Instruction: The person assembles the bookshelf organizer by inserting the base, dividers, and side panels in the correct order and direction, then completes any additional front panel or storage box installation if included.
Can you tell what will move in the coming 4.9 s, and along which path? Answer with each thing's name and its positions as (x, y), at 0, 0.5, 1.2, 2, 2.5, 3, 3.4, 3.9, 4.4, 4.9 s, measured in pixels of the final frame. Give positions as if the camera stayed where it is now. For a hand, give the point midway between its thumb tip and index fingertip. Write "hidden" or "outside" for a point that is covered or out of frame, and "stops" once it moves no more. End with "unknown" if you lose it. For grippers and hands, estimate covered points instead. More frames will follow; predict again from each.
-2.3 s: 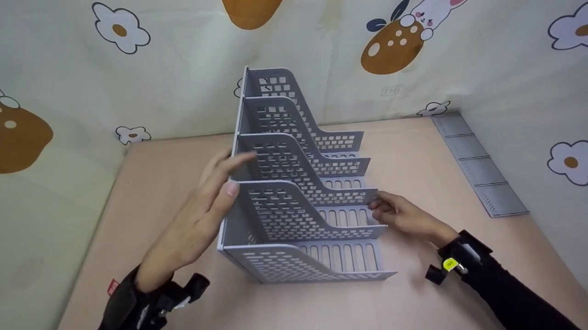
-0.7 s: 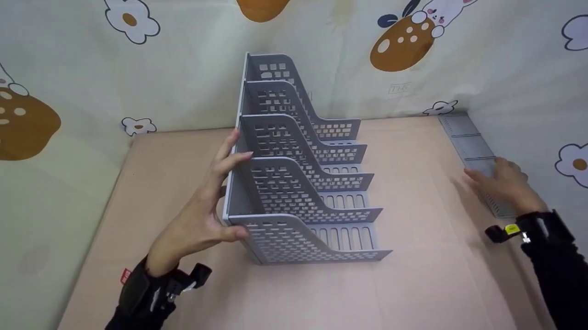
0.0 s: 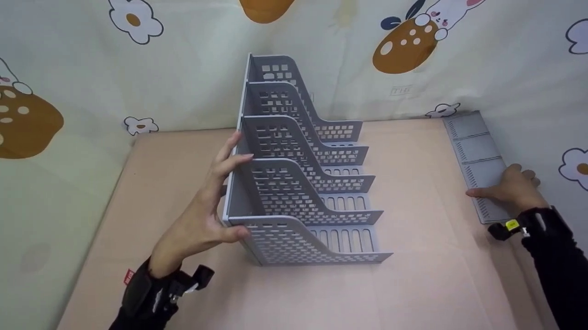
gray slotted file organizer: (297, 178) (297, 177) (297, 177) (297, 177) (296, 177) (295, 177) (299, 165) stops
long gray front panel: (480, 163) (454, 165) (412, 165) (406, 167) (408, 163) (408, 169) (405, 167) (402, 164) (397, 163) (393, 161)
left hand: (247, 193) (247, 193) (247, 193) (248, 192) (247, 193) (249, 192) (254, 177) stops
right hand: (485, 190) (455, 184) (421, 181) (420, 181) (424, 178) (426, 184) (425, 179) (423, 175) (408, 173) (399, 170)

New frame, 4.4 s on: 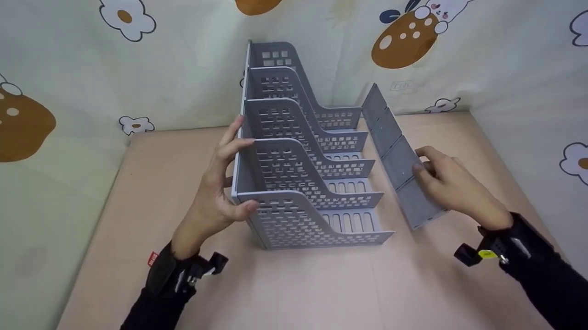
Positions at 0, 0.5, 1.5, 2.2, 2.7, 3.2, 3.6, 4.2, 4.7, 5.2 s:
left hand: (254, 171) (254, 171) (237, 146) (259, 113) (257, 96) (254, 74) (260, 71) (261, 72) (265, 73) (266, 66)

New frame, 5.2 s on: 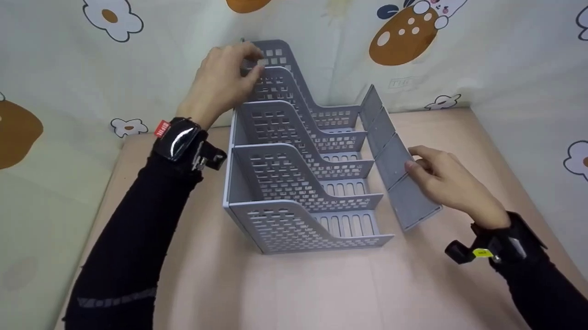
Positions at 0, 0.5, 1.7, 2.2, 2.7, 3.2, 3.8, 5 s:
long gray front panel: (394, 156) (397, 154) (401, 150) (394, 152) (391, 153) (388, 154) (386, 154) (381, 156)
left hand: (259, 66) (243, 136) (229, 176) stops
right hand: (399, 163) (409, 161) (421, 157) (403, 160) (399, 164) (397, 168) (395, 167) (386, 174)

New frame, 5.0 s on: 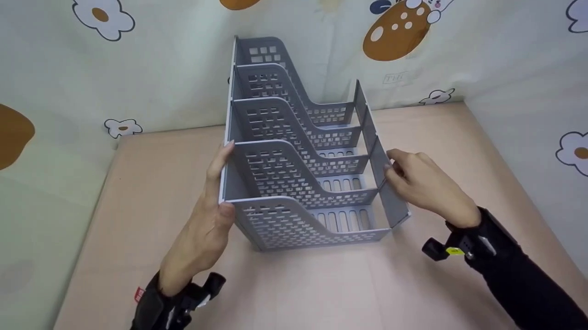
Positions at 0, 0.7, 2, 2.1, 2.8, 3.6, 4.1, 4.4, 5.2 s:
left hand: (225, 175) (225, 176) (303, 231) (325, 247) (362, 235) (370, 243) unknown

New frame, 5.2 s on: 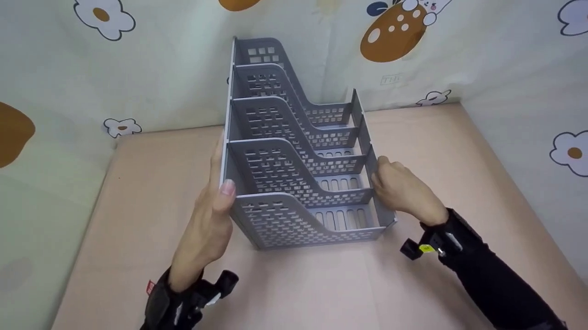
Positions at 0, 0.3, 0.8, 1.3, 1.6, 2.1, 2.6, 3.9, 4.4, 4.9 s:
gray slotted file organizer: (293, 159) (292, 159) (293, 157) (293, 156) (292, 156) (293, 156) (293, 157) (292, 157) (292, 157) (282, 166)
long gray front panel: (369, 158) (370, 155) (371, 154) (369, 155) (368, 155) (367, 160) (367, 160) (367, 160) (368, 158) (353, 219)
left hand: (222, 157) (222, 158) (223, 157) (222, 157) (221, 158) (222, 157) (222, 158) (222, 159) (224, 157) (171, 141)
right hand: (372, 175) (368, 167) (368, 157) (369, 159) (363, 143) (361, 144) (361, 146) (363, 152) (362, 141) (356, 216)

